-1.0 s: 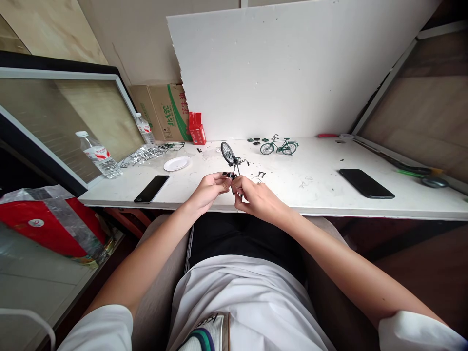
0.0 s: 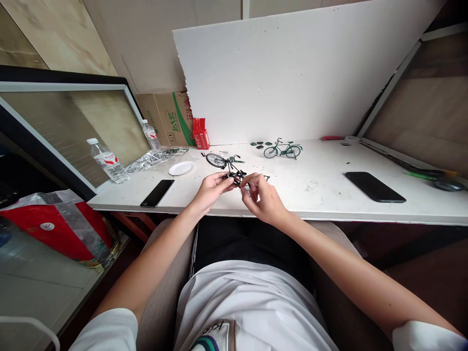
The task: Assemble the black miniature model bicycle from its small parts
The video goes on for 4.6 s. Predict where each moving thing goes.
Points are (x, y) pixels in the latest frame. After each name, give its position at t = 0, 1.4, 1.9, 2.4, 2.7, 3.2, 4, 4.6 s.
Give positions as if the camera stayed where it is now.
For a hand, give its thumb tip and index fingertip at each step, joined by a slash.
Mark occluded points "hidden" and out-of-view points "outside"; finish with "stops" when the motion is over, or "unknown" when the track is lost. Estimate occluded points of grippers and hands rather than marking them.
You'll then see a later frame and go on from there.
black miniature bicycle frame: (231, 170) (218, 170) (218, 171) (220, 172) (221, 173) (227, 175) stops
black miniature spoked wheel: (246, 187) (241, 198) (247, 187) (251, 183) (249, 184) (242, 188) (242, 183) (238, 183)
small thin screwdriver: hidden hidden (258, 181) (260, 176) (266, 173) (265, 172) (270, 172) (263, 176)
left hand: (235, 178)/(234, 174) (225, 172)/(221, 172) (224, 174)/(219, 173) (226, 179)/(221, 174) (228, 180)/(224, 174) (235, 182)/(230, 174) (238, 186)/(235, 175) (237, 181)/(232, 174)
right hand: (244, 191)/(250, 191) (242, 203)/(245, 198) (249, 188)/(258, 187) (253, 185)/(263, 185) (249, 182)/(267, 182) (245, 185)/(264, 181) (246, 182)/(265, 182) (241, 183)/(260, 185)

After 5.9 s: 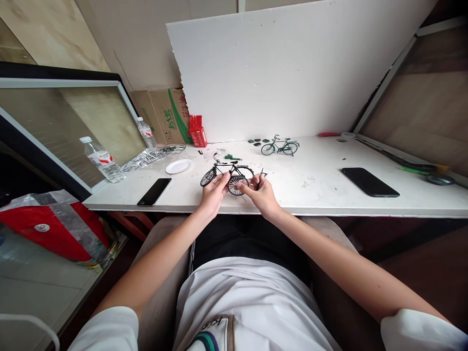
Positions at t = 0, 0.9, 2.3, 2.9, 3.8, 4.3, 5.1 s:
left hand: (230, 175)/(230, 175) (231, 176)/(229, 175) (229, 173)/(226, 173) (233, 174)/(231, 182) (237, 179)/(231, 177) (237, 180)/(233, 176) (241, 186)/(233, 173)
right hand: (238, 183)/(256, 183) (244, 181)/(259, 185) (252, 185)/(260, 180) (240, 191)/(248, 191) (239, 186)/(255, 186) (239, 188)/(251, 187) (239, 190)/(250, 189)

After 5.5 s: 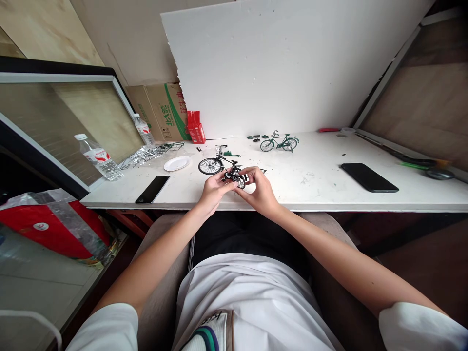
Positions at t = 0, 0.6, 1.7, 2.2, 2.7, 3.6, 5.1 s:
left hand: (238, 183)/(234, 168) (236, 179)/(230, 162) (237, 180)/(235, 172) (237, 181)/(235, 173) (237, 183)/(235, 174) (239, 183)/(237, 175) (239, 181)/(237, 180)
right hand: (235, 186)/(244, 180) (234, 189)/(247, 179) (233, 190)/(246, 179) (233, 190)/(245, 179) (233, 190)/(246, 182) (235, 191)/(247, 184) (242, 184)/(254, 186)

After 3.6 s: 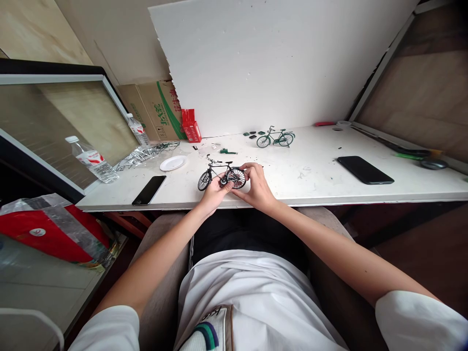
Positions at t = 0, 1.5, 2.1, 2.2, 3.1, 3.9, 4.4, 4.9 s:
black miniature bicycle frame: (222, 174) (226, 171) (213, 171) (212, 171) (212, 167) (218, 164) (221, 167) (221, 168)
black miniature spoked wheel: (236, 177) (242, 177) (231, 180) (229, 180) (223, 179) (218, 178) (214, 177) (212, 177)
left hand: (235, 181)/(233, 172) (236, 179)/(234, 177) (226, 177)/(227, 176) (224, 175)/(227, 175) (223, 174)/(222, 175) (224, 176)/(221, 174) (221, 176)/(219, 178) (220, 177)/(213, 185)
right hand: (231, 188)/(243, 181) (238, 181)/(250, 183) (234, 185)/(248, 185) (235, 184)/(247, 185) (253, 166)/(253, 174) (238, 185)/(241, 186) (240, 193)/(239, 187) (248, 184)/(245, 187)

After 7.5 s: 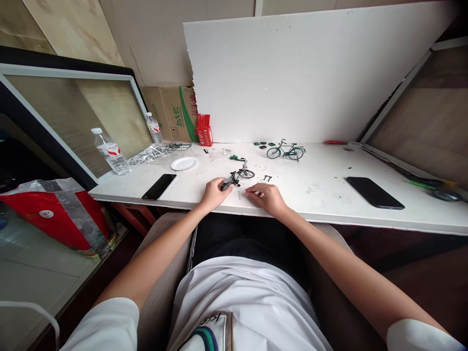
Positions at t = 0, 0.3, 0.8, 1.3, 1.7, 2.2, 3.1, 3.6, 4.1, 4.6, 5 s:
tiny metal axle pin: (247, 192) (238, 181) (237, 182) (236, 183) (233, 185) hidden hidden hidden hidden hidden hidden
left hand: (233, 185)/(228, 189) (232, 184)/(227, 189) (232, 184)/(227, 187) (233, 185)/(233, 185) (233, 185)/(231, 189) (234, 186)/(231, 190) (233, 188)/(234, 185) (233, 188)/(234, 175) stops
right hand: (244, 193)/(244, 193) (239, 180)/(238, 181) (238, 181)/(238, 181) (236, 183)/(237, 183) (234, 186)/(235, 186) stops

